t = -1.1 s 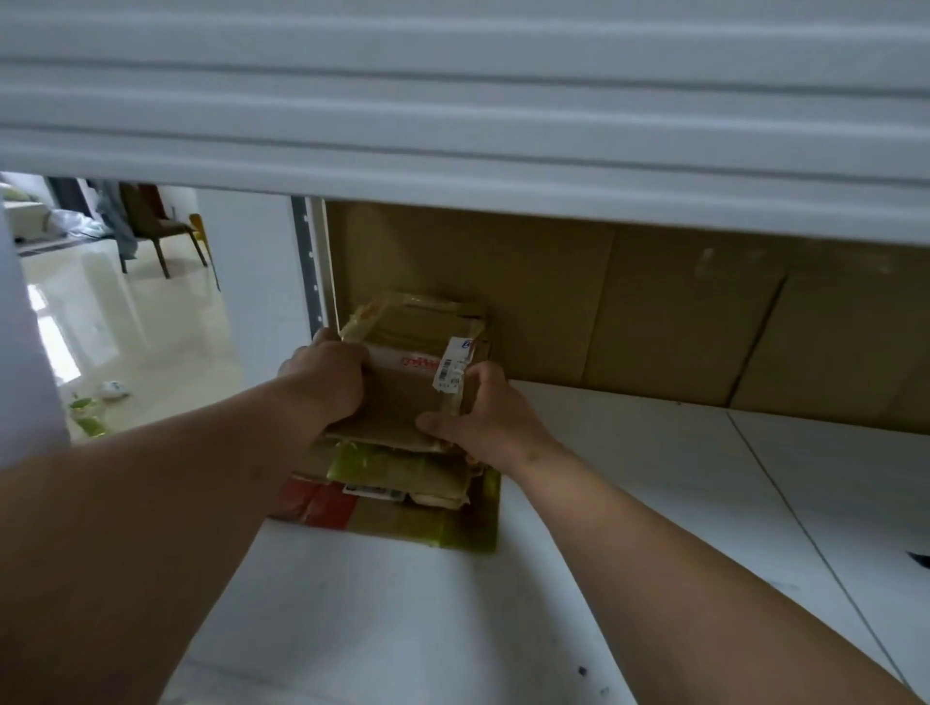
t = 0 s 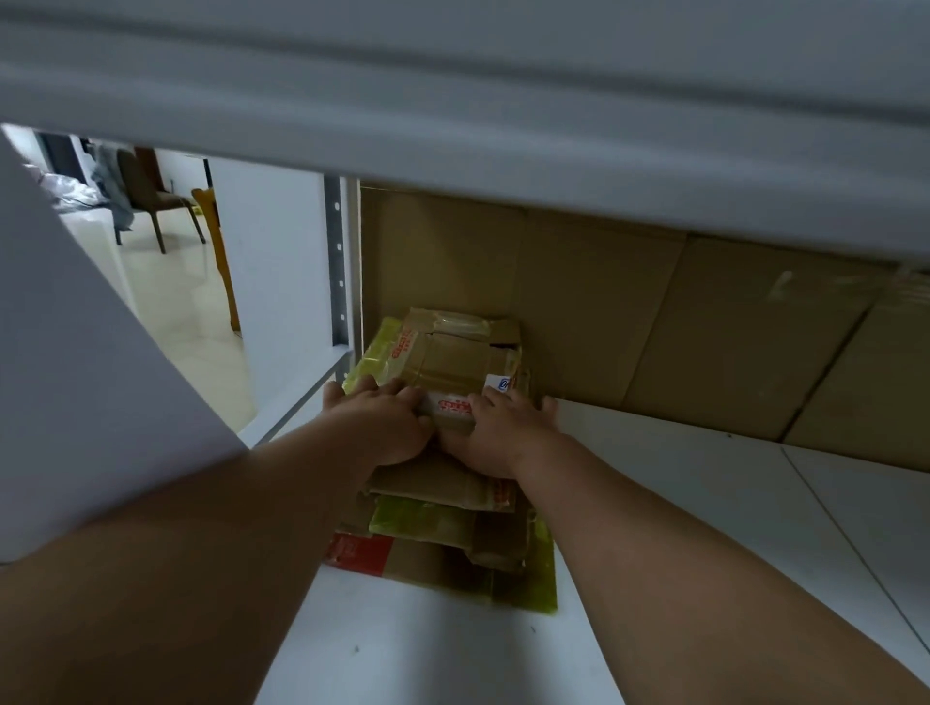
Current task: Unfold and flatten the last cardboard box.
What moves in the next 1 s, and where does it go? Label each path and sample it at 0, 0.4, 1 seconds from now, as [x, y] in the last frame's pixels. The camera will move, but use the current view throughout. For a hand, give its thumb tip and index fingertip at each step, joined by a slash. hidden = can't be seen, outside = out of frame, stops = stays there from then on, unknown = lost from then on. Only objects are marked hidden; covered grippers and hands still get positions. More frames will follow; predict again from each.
small flattened cardboard box with white label and red print: [448, 417] [447, 411] [473, 428]
left hand: [428, 411]/[424, 385] [427, 421]/[415, 383] [518, 449]/[482, 395]
right hand: [431, 429]/[470, 391] [434, 429]/[465, 393] [561, 480]/[577, 504]

